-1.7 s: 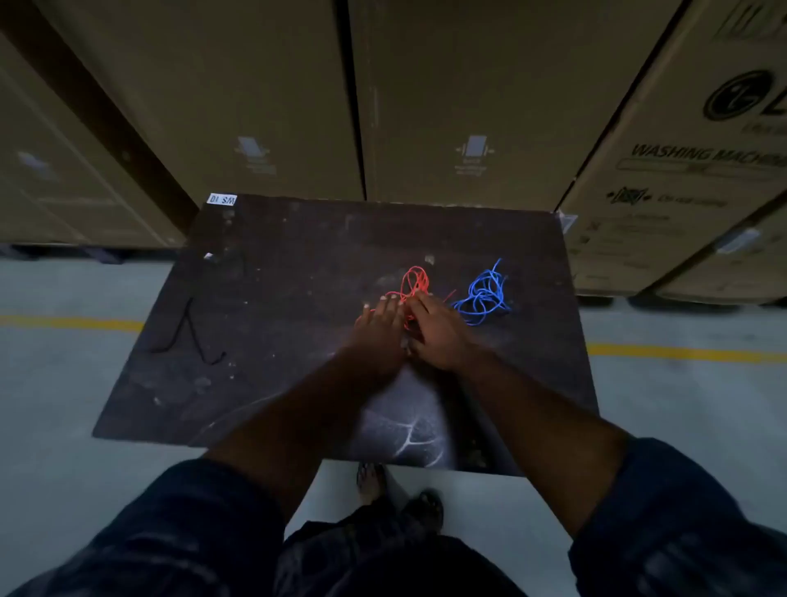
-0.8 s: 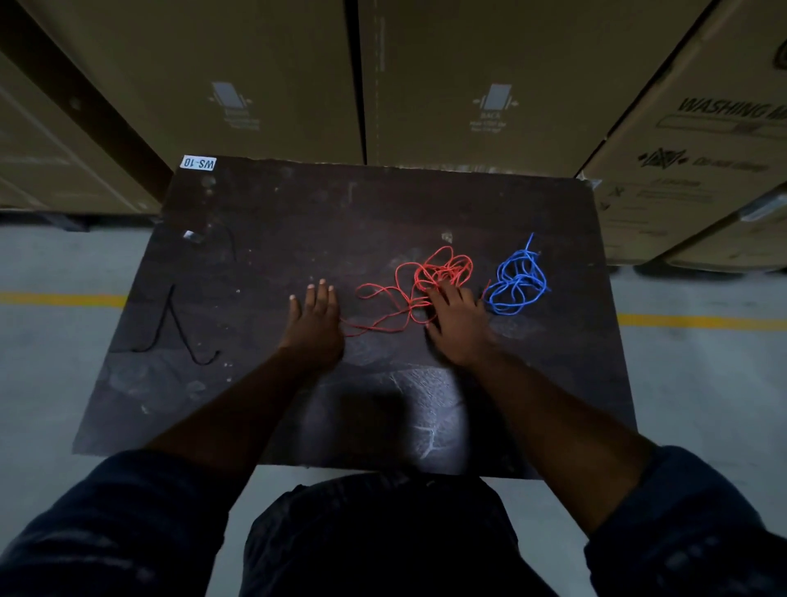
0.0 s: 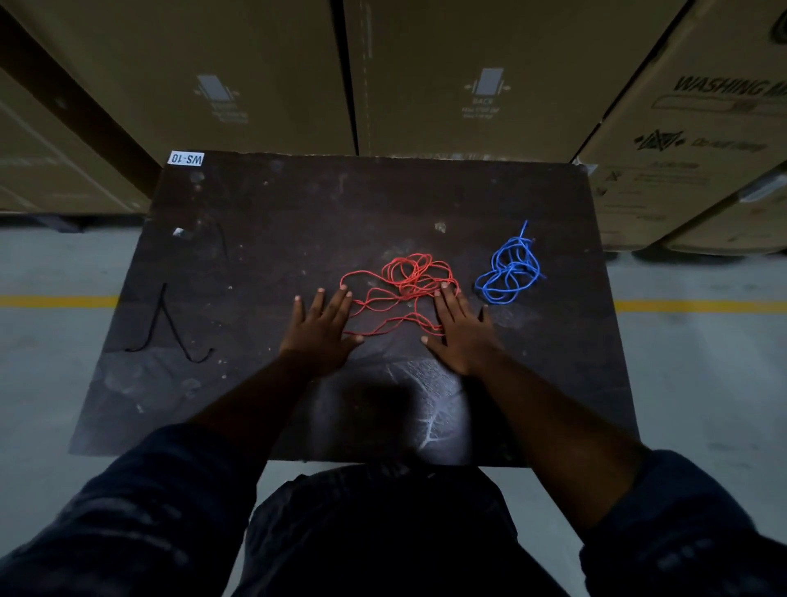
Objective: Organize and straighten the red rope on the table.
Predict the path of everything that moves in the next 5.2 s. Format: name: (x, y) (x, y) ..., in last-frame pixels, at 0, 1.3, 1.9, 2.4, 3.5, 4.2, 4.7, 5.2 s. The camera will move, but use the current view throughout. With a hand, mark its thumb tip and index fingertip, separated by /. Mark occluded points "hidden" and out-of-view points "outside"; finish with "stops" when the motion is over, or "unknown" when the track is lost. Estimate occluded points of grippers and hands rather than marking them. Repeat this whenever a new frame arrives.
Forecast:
red rope: (403, 288) (415, 304) (381, 302) (401, 314) (393, 312) (375, 314) (388, 311) (393, 324)
left hand: (362, 337)/(345, 298) (399, 349)/(387, 304) (316, 318)/(316, 291) (385, 372)/(392, 305) (370, 309)/(368, 289) (322, 310)/(321, 311) (365, 320)/(358, 310) (375, 330)/(368, 325)
right hand: (423, 335)/(440, 290) (438, 374)/(440, 295) (444, 375)/(467, 299) (409, 334)/(413, 283) (430, 299)/(436, 291) (443, 311)/(451, 313) (426, 310)/(430, 287) (391, 316)/(405, 322)

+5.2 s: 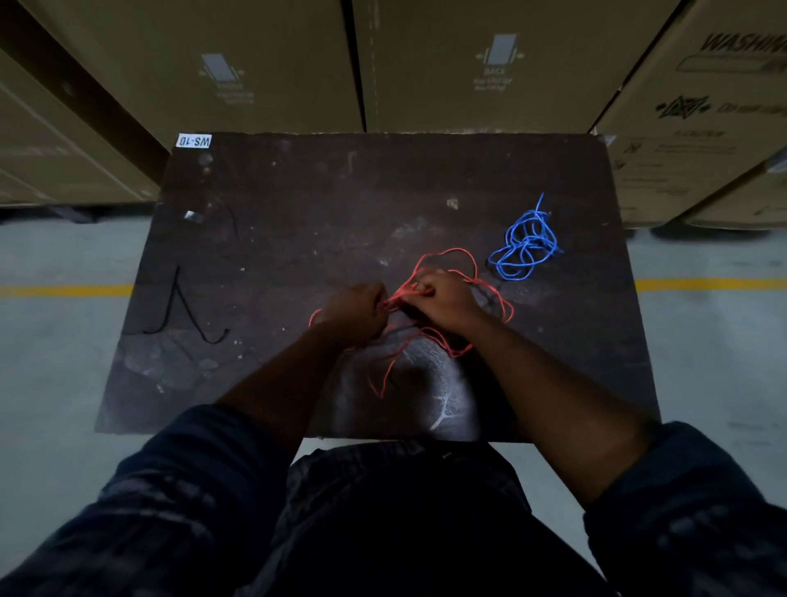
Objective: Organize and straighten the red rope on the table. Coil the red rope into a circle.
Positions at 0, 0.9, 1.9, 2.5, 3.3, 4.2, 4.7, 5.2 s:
red rope: (406, 302) (399, 302) (405, 313) (413, 311) (399, 307) (420, 318) (402, 306) (412, 335)
left hand: (388, 309)/(381, 303) (346, 297)/(353, 296) (389, 304)/(389, 284) (390, 299)/(374, 302) (262, 272)/(281, 275) (365, 282)/(367, 270) (314, 248)/(327, 235) (389, 263)/(406, 225)
right hand: (404, 294)/(418, 300) (426, 294)/(434, 307) (427, 290)/(418, 284) (443, 272)/(438, 265) (443, 282)/(455, 268) (414, 264)/(429, 230) (428, 238)/(418, 255) (412, 276)/(403, 282)

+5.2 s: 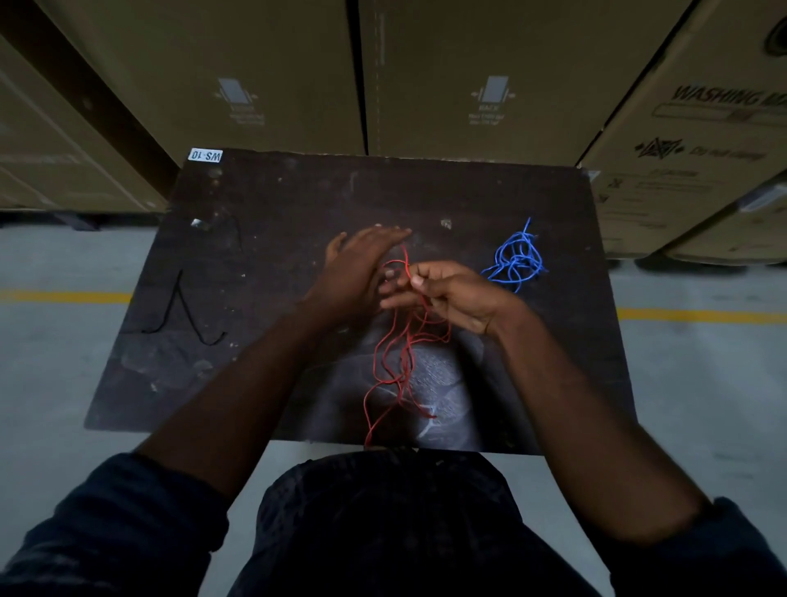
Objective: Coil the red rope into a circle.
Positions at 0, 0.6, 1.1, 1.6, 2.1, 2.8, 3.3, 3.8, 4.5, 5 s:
red rope: (403, 338) (434, 328) (461, 356) (416, 330) (397, 320) (367, 263) (401, 244) (397, 260) (416, 264) (402, 270)
left hand: (385, 271)/(402, 237) (423, 272)/(419, 284) (468, 292)/(461, 301) (416, 219)/(414, 235) (399, 233)/(401, 257) (377, 229)/(376, 234) (369, 259)/(375, 256) (319, 295)/(313, 288) (403, 183)/(388, 171) (402, 214)/(407, 230)
right hand: (406, 283)/(397, 287) (484, 221)/(482, 206) (489, 241)/(475, 238) (452, 264)/(450, 284) (496, 137)/(490, 125) (416, 242)/(415, 268) (479, 185)/(479, 194) (555, 133)/(560, 138) (460, 166)/(459, 185) (448, 157)/(440, 169)

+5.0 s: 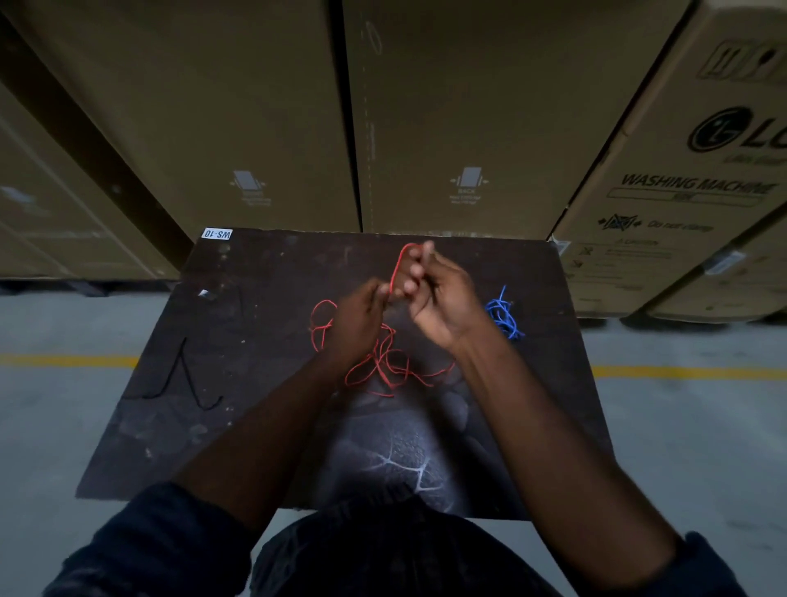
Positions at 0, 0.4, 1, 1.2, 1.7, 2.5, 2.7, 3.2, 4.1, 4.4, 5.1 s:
red rope: (384, 338) (392, 354) (381, 320) (396, 321) (397, 349) (361, 352) (360, 338) (383, 320) (377, 349) (398, 342) (367, 348)
left hand: (384, 289)/(390, 303) (388, 296)/(386, 307) (383, 281)/(388, 296) (380, 321)/(376, 336) (387, 293)/(370, 260) (358, 295)/(357, 299) (346, 289)/(349, 290) (360, 353)/(358, 344) (396, 284)/(402, 273) (411, 313)/(426, 324) (370, 269)/(373, 284)
right hand: (418, 247)/(410, 258) (408, 257)/(401, 271) (422, 257)/(415, 279) (481, 202)/(472, 212) (435, 245)/(425, 260) (406, 300)/(404, 317) (384, 328)/(377, 351) (458, 225)/(457, 238) (433, 252)/(424, 269) (444, 227)/(430, 232) (399, 310)/(395, 335)

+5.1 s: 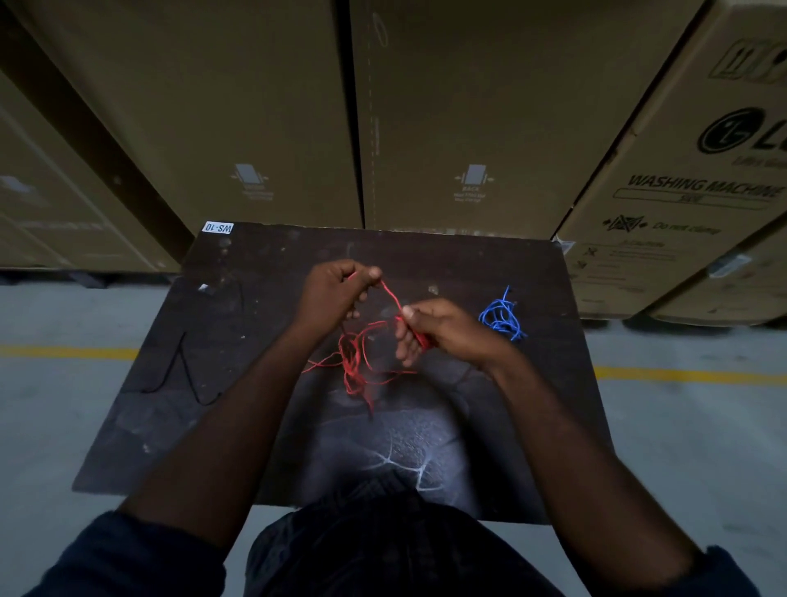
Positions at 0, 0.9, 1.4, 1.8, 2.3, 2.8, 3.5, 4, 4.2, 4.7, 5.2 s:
red rope: (369, 347) (371, 353) (398, 321) (408, 300) (406, 310) (424, 298) (417, 316) (401, 333) (436, 274) (481, 223) (431, 258)
left hand: (373, 267)/(377, 282) (378, 293)/(382, 299) (374, 338)/(377, 340) (358, 355)/(352, 355) (375, 346)/(368, 311) (392, 275)/(408, 285) (404, 306)/(414, 318) (381, 291)/(383, 309) (381, 315)/(383, 334) (350, 375)/(344, 342) (363, 350)/(349, 319)
right hand: (402, 310)/(397, 335) (400, 298)/(398, 322) (440, 259)/(432, 291) (493, 225)/(480, 263) (461, 252)/(451, 282) (479, 244)/(462, 262) (435, 253)/(425, 259) (417, 286)/(423, 314) (472, 240)/(483, 265) (542, 181)/(552, 214) (470, 222)/(464, 251)

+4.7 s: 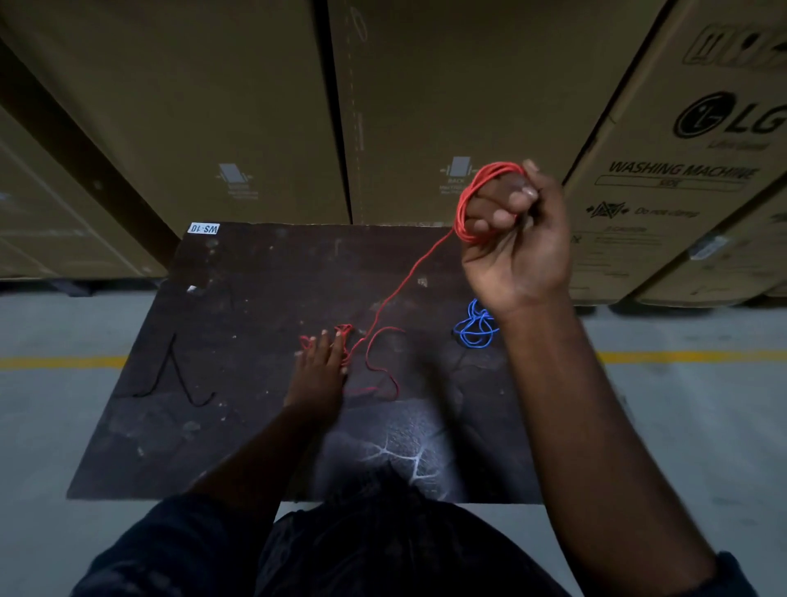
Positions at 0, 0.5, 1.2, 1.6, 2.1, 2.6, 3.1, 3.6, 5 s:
red rope: (465, 212) (418, 248) (418, 244) (403, 270) (405, 294) (424, 294) (395, 339) (396, 310) (426, 298)
left hand: (343, 369)/(336, 337) (355, 343)/(340, 313) (411, 286)/(414, 306) (390, 292)/(390, 297) (386, 293)/(397, 300) (396, 328)/(393, 341) (380, 316)/(380, 322) (378, 328)/(372, 303) (424, 332)/(433, 329)
right hand: (520, 166)/(530, 196) (453, 209)/(448, 237) (438, 204)/(409, 221) (402, 265)/(400, 284) (414, 262)/(398, 289) (420, 293)/(413, 301) (398, 317)/(397, 346) (405, 273)/(399, 311) (445, 263)/(426, 284)

